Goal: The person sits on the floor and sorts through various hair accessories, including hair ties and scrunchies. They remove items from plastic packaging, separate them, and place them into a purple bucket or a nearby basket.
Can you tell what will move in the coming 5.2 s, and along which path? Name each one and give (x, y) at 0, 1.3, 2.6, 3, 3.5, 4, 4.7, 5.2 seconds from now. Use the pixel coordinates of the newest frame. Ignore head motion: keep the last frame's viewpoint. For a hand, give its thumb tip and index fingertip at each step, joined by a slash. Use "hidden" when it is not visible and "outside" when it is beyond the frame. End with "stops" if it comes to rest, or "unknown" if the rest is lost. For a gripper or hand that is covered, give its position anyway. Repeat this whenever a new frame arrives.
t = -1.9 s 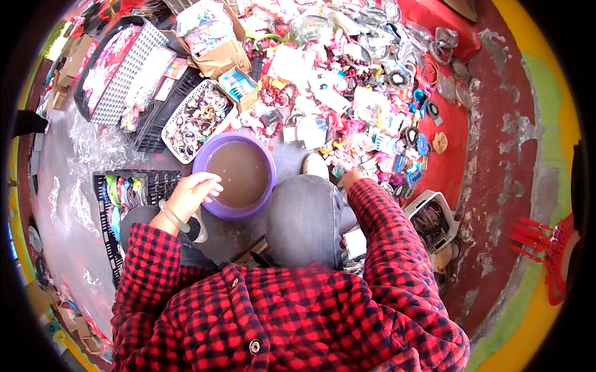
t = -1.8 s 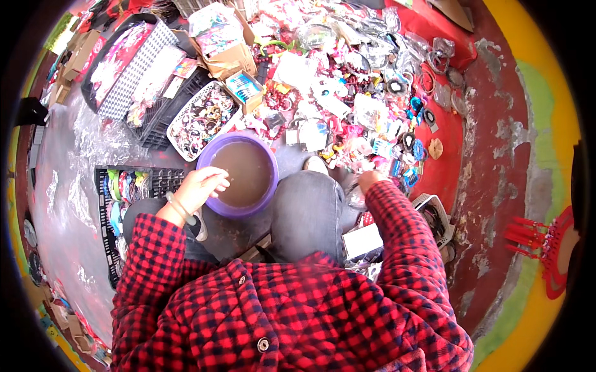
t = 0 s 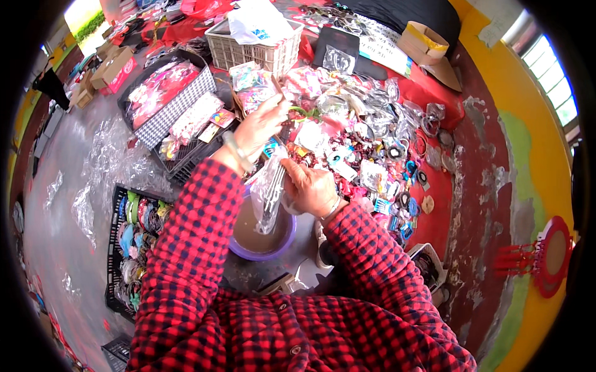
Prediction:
clear plastic bag: (267, 193) (204, 171) (214, 145) (227, 158) (238, 156) (234, 162) (241, 184) (244, 185)
bunch of thin black headbands: (272, 191) (203, 172) (217, 157) (229, 167) (239, 162) (237, 171) (242, 190) (243, 185)
wet gray-brown rag: (292, 205) (262, 196) (233, 222) stops
left hand: (278, 109)/(283, 104) (174, 164)/(184, 158) (187, 151)/(201, 137) (202, 156)/(207, 139) (223, 169)/(218, 141) (224, 165)/(215, 146) (230, 176)/(227, 150) (227, 176)/(234, 152)
right hand: (292, 179)/(286, 162) (260, 165)/(258, 164) (259, 166)/(248, 162) (256, 158)/(255, 136) (270, 140)/(271, 137) (255, 159)/(255, 134) (251, 164)/(247, 157) (257, 157)/(257, 163)

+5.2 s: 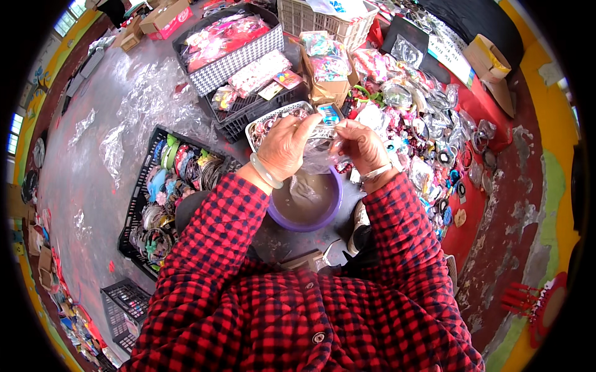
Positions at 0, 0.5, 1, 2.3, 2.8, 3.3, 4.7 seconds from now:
clear plastic bag: (319, 152) (317, 156) (322, 153) (311, 128) (317, 136) (324, 142) (322, 150)
left hand: (301, 137)/(318, 114) (309, 141)/(317, 135) (311, 147)/(322, 140) (310, 138)/(309, 135) (313, 146)/(312, 144) (318, 146)/(318, 142) (317, 140)/(312, 136)
right hand: (339, 126)/(337, 132) (335, 134)/(332, 129) (332, 130)/(330, 128) (329, 137)/(326, 132) (330, 133)/(331, 133) stops

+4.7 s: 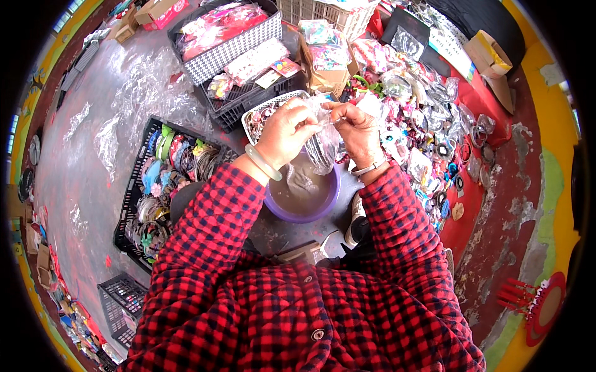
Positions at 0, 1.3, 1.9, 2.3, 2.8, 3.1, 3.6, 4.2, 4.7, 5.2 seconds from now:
clear plastic bag: (321, 139) (324, 145) (319, 154) (322, 146) (322, 152) (320, 152) (327, 150) (326, 152) (327, 155) (300, 133)
bunch of thin black headbands: (319, 151) (328, 157) (323, 166) (323, 153) (324, 159) (321, 160) (327, 156) (326, 159) (327, 160) (286, 139)
left hand: (317, 129)/(312, 124) (311, 119)/(311, 121) (309, 120)/(310, 117) (304, 126)/(305, 115) (309, 129)/(311, 120) (308, 129)/(311, 120) (307, 127)/(313, 115) (314, 137)/(314, 136) (318, 129)/(317, 136) (241, 89)/(250, 95)
right hand: (330, 121)/(331, 117) (334, 125)/(332, 119) (325, 133)/(319, 133) (327, 126)/(319, 126) (324, 132)/(317, 131) (324, 131)/(316, 129) (329, 124)/(320, 120) (329, 133)/(322, 98) (330, 124)/(325, 116) (364, 95)/(352, 99)

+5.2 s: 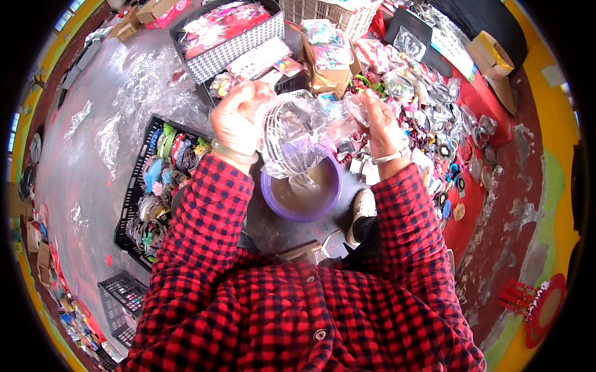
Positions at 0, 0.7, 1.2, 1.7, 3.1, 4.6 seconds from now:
clear plastic bag: (303, 132) (288, 151) (305, 153) (324, 127) (299, 89) (324, 86)
bunch of thin black headbands: (289, 138) (278, 152) (295, 152) (321, 100) (280, 85) (317, 86)
left hand: (244, 88)/(253, 94) (251, 88)/(253, 101) (241, 73)/(256, 67) (293, 98)/(301, 96) (253, 96)/(262, 92) (290, 99)/(299, 96)
right hand: (367, 95)/(354, 99) (323, 150)/(325, 107) (316, 138)/(309, 130) (363, 100)/(349, 103) (337, 124)/(335, 106) (356, 105)/(357, 85)

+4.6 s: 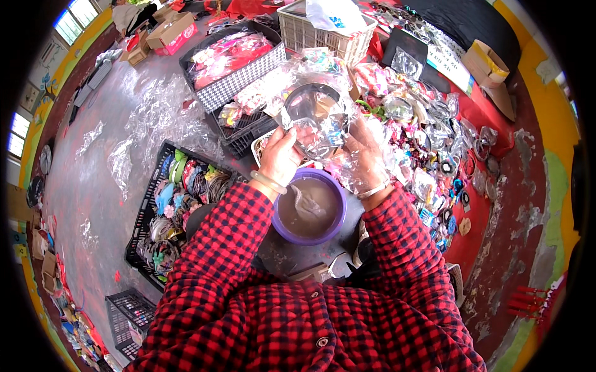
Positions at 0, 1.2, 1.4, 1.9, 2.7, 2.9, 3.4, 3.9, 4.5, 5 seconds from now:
clear plastic bag: (321, 116) (305, 135) (299, 133) (297, 119) (246, 98) (237, 114) (163, 113) (142, 120) (160, 125) (160, 125)
bunch of thin black headbands: (315, 116) (326, 131) (333, 125) (358, 110) (364, 97) (357, 102) (329, 114) (324, 129) (330, 169) (320, 157)
left hand: (291, 129)/(300, 127) (250, 116)/(253, 119) (239, 115)/(241, 119) (230, 121)/(232, 123) (191, 133)/(196, 132) (185, 141)/(187, 140) (138, 146)/(142, 143) (133, 138)/(142, 139) (302, 141)/(321, 149) (303, 142)/(315, 146)
right hand: (350, 132)/(352, 113) (358, 140)/(357, 117) (364, 137)/(364, 122) (382, 125)/(384, 127) (383, 121)/(382, 113) (366, 127)/(367, 119) (341, 143)/(340, 135) (338, 156)/(336, 147) (364, 182)/(357, 176) (354, 151)/(351, 133)

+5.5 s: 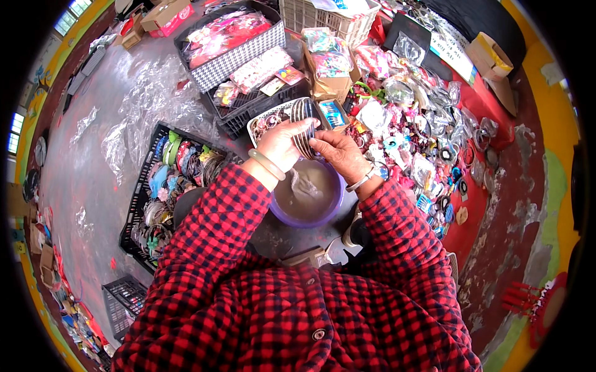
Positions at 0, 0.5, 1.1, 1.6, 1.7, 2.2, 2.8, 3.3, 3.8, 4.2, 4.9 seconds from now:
bunch of thin black headbands: (305, 128) (311, 132) (313, 125) (319, 120) (322, 118) (332, 110) (322, 114) (321, 111) (317, 123) (314, 126) (295, 114)
left hand: (303, 120)/(312, 121) (313, 125)/(318, 125) (313, 122)/(317, 117) (290, 108)/(294, 106) (286, 106)/(291, 103) (288, 111)/(296, 107) (318, 131)/(324, 121) (320, 137)/(326, 126) (313, 127)/(323, 116) (317, 120)/(320, 118) (260, 89)/(268, 94)
right hand: (314, 142)/(309, 139) (319, 140)/(315, 138) (328, 134)/(325, 133) (363, 115)/(355, 117) (369, 115)/(360, 115) (379, 109)/(368, 106) (336, 130)/(330, 129) (332, 133)/(327, 129) (324, 137)/(326, 131) (316, 144)/(319, 134) (345, 122)/(341, 116)

